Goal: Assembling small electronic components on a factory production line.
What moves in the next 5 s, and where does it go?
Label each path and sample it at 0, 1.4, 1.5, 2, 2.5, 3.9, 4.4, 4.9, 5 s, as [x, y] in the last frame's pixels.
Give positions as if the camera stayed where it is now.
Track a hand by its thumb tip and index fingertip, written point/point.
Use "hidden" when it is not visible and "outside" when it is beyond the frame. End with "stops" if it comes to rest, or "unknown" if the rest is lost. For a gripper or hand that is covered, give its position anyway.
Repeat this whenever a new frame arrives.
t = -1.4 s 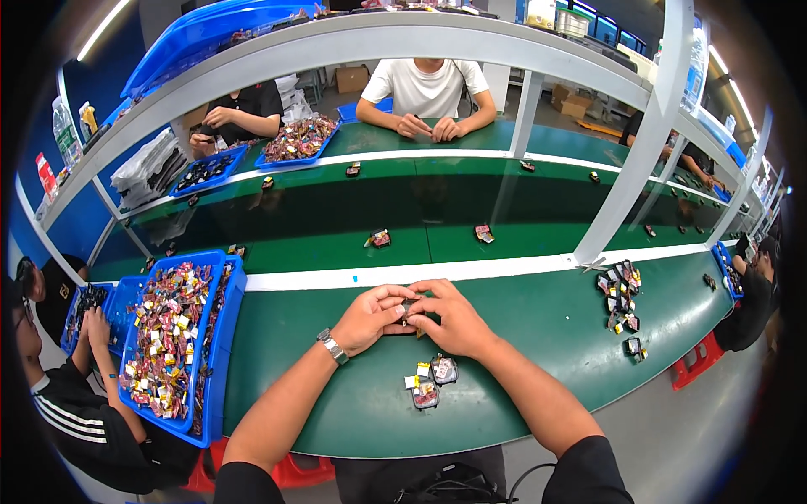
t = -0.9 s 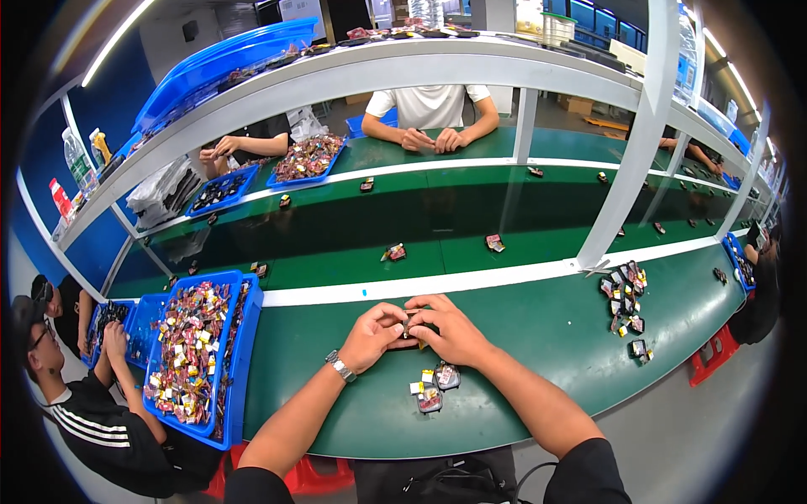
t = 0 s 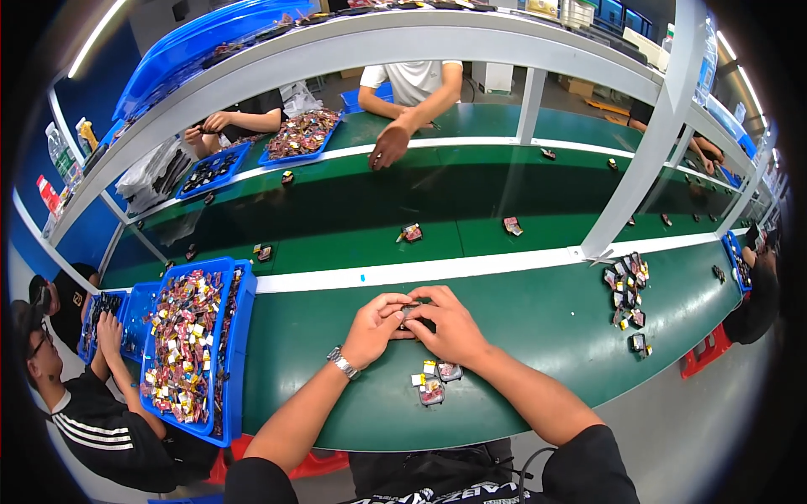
small black housing with red circuit board: [409, 315] [402, 317] [404, 315] [390, 319] [389, 321] [409, 319] [410, 268] stops
small black housing with red circuit board: [410, 233] [410, 233] [410, 233] [410, 233] [410, 233] [410, 233] [410, 233] [499, 233] [470, 242]
left hand: [401, 312]/[406, 301] [395, 312]/[399, 302] [397, 312]/[399, 302] [397, 309]/[400, 297] [398, 311]/[404, 298] [400, 314]/[401, 299] [388, 305]/[391, 296] [396, 301]/[403, 297] [388, 299]/[395, 295]
right hand: [412, 324]/[411, 317] [412, 323]/[405, 312] [411, 323]/[404, 311] [415, 316]/[410, 306] [419, 314]/[415, 301] [411, 312]/[412, 305] [452, 238]/[451, 228] [500, 235]/[513, 216] [479, 245]/[489, 221]

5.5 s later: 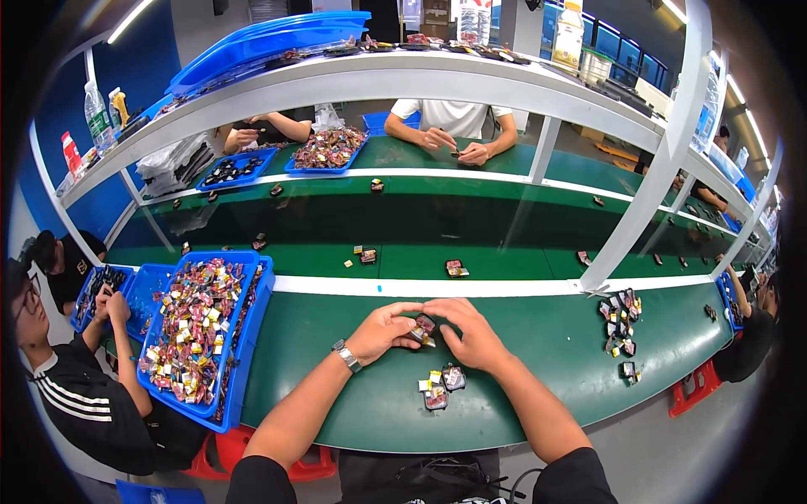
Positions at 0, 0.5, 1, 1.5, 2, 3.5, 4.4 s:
right hand: [439, 332]/[428, 311] [432, 331]/[432, 325] [427, 330]/[427, 326] [427, 333]/[426, 328] [427, 334]/[423, 325] [429, 328]/[427, 320] [426, 329]/[428, 319]

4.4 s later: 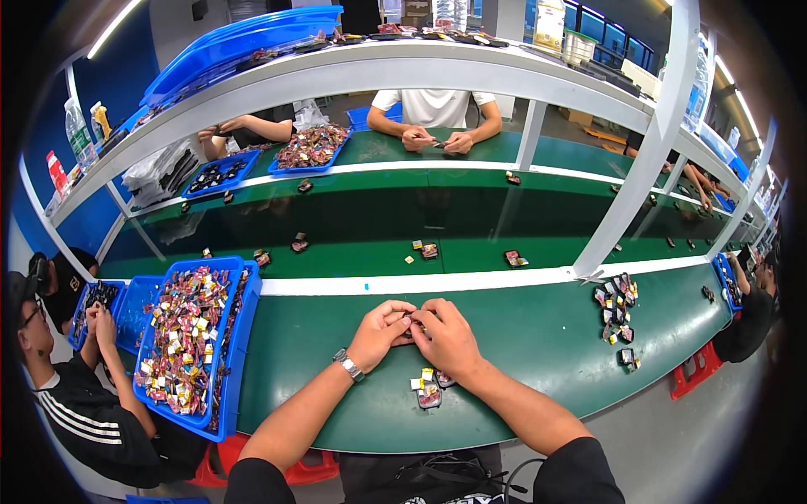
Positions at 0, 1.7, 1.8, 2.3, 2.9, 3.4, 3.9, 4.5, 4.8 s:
small black housing with red circuit board: [411, 323] [497, 246] stops
small black housing with red circuit board: [427, 251] [431, 288] [430, 298] [413, 319] stops
left hand: [407, 318]/[413, 311] [399, 296]/[413, 304] [401, 295]/[417, 305] [410, 313]/[422, 300] [404, 322]/[411, 306] [407, 325]/[414, 309] [403, 320]/[409, 307] stops
right hand: [416, 327]/[417, 317] [441, 296]/[441, 268] [440, 306]/[439, 277] [429, 329]/[419, 310] [422, 330]/[417, 323] [418, 330]/[416, 323] [413, 330]/[411, 322] stops

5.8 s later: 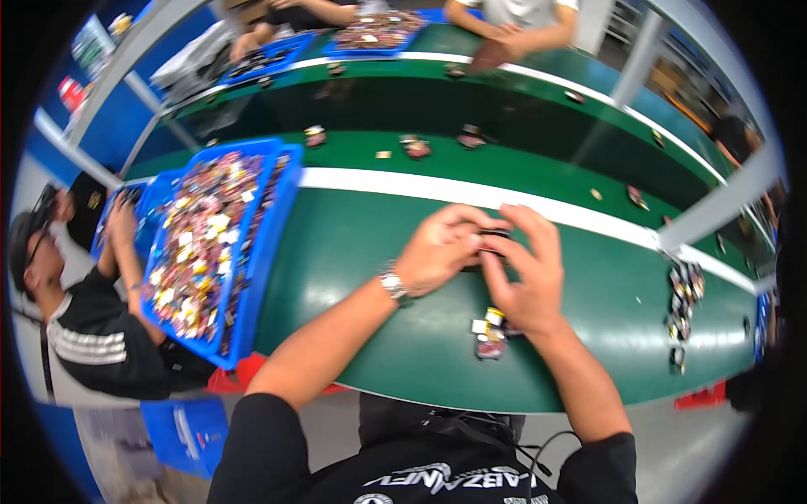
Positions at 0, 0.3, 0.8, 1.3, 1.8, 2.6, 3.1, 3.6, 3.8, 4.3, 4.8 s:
small black housing with red circuit board: [493, 238] [499, 241] [499, 239] [502, 240] [496, 230] [566, 201] [600, 186] stops
small black housing with red circuit board: [470, 137] [470, 137] [470, 137] [470, 137] [470, 137] [528, 149] [508, 255] [488, 234] [493, 240] [511, 249] [497, 250]
left hand: [480, 239]/[488, 224] [477, 242]/[484, 226] [476, 241]/[482, 224] [478, 237]/[485, 221] [481, 235]/[487, 218] [479, 229]/[490, 213] [472, 221]/[489, 233] [461, 230]/[466, 205] [463, 232]/[466, 211] [481, 252]/[488, 219] [478, 256]/[489, 226]
right hand: [496, 255]/[496, 240] [501, 255]/[501, 242] [496, 257]/[495, 244] [500, 250]/[502, 238] [494, 248]/[498, 231] [522, 158]/[540, 136] [506, 274]/[498, 212] [485, 243]/[492, 216] [489, 239]/[492, 220] [500, 253]/[501, 239] [490, 264]/[489, 258]

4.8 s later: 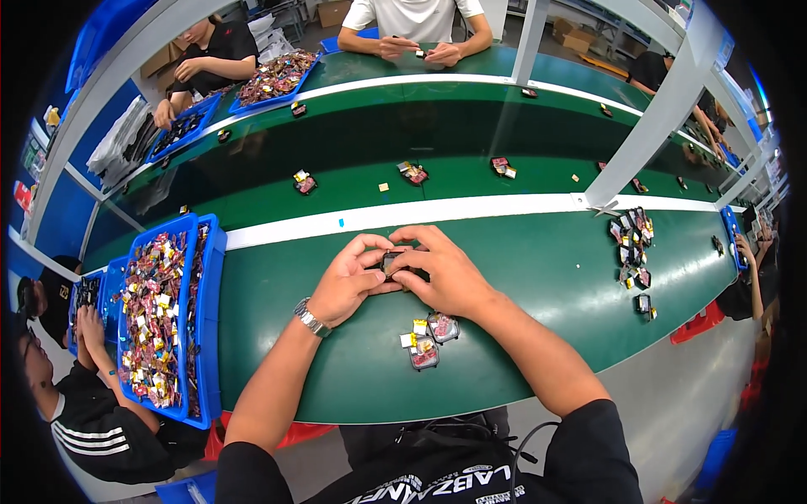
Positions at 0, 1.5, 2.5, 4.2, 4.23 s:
left hand: [387, 273]/[393, 241] [360, 253]/[357, 248] [358, 255]/[357, 248] [348, 257]/[347, 251] [345, 256]/[345, 250]
right hand: [402, 277]/[399, 271] [380, 271]/[381, 265] [371, 270]/[370, 264] stops

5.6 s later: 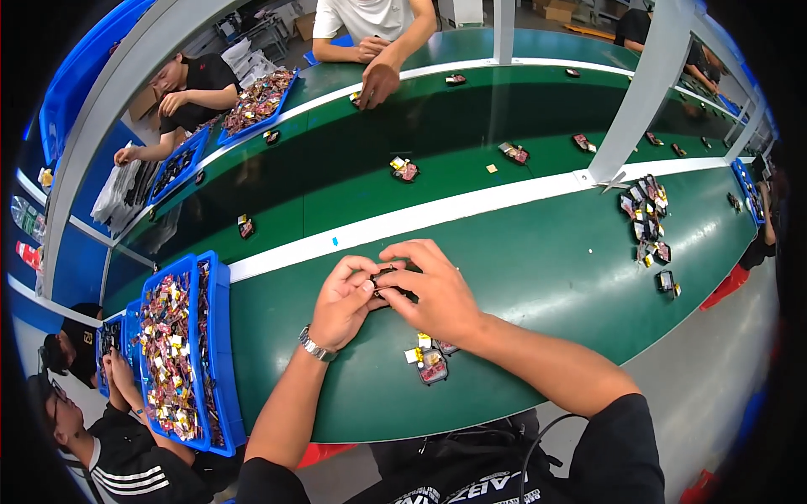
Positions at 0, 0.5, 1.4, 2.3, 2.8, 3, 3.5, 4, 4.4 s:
small black housing with red circuit board: [381, 280] [394, 278] hidden hidden hidden hidden [395, 281] [415, 180] [428, 173]
left hand: [369, 282]/[374, 269] [381, 280]/[383, 264] [349, 269]/[357, 248] [352, 264]/[360, 247] [353, 264]/[363, 252] [357, 264]/[365, 253] [376, 274]/[378, 264] [380, 275]/[382, 254] [389, 278]/[395, 262]
right hand: [390, 293]/[387, 284] [399, 289]/[394, 279] [350, 281]/[347, 269] [359, 273]/[356, 266] [362, 266]/[369, 261] [361, 268]/[367, 262] [392, 273]/[391, 259] [422, 170]/[425, 162] [564, 144]/[575, 126]

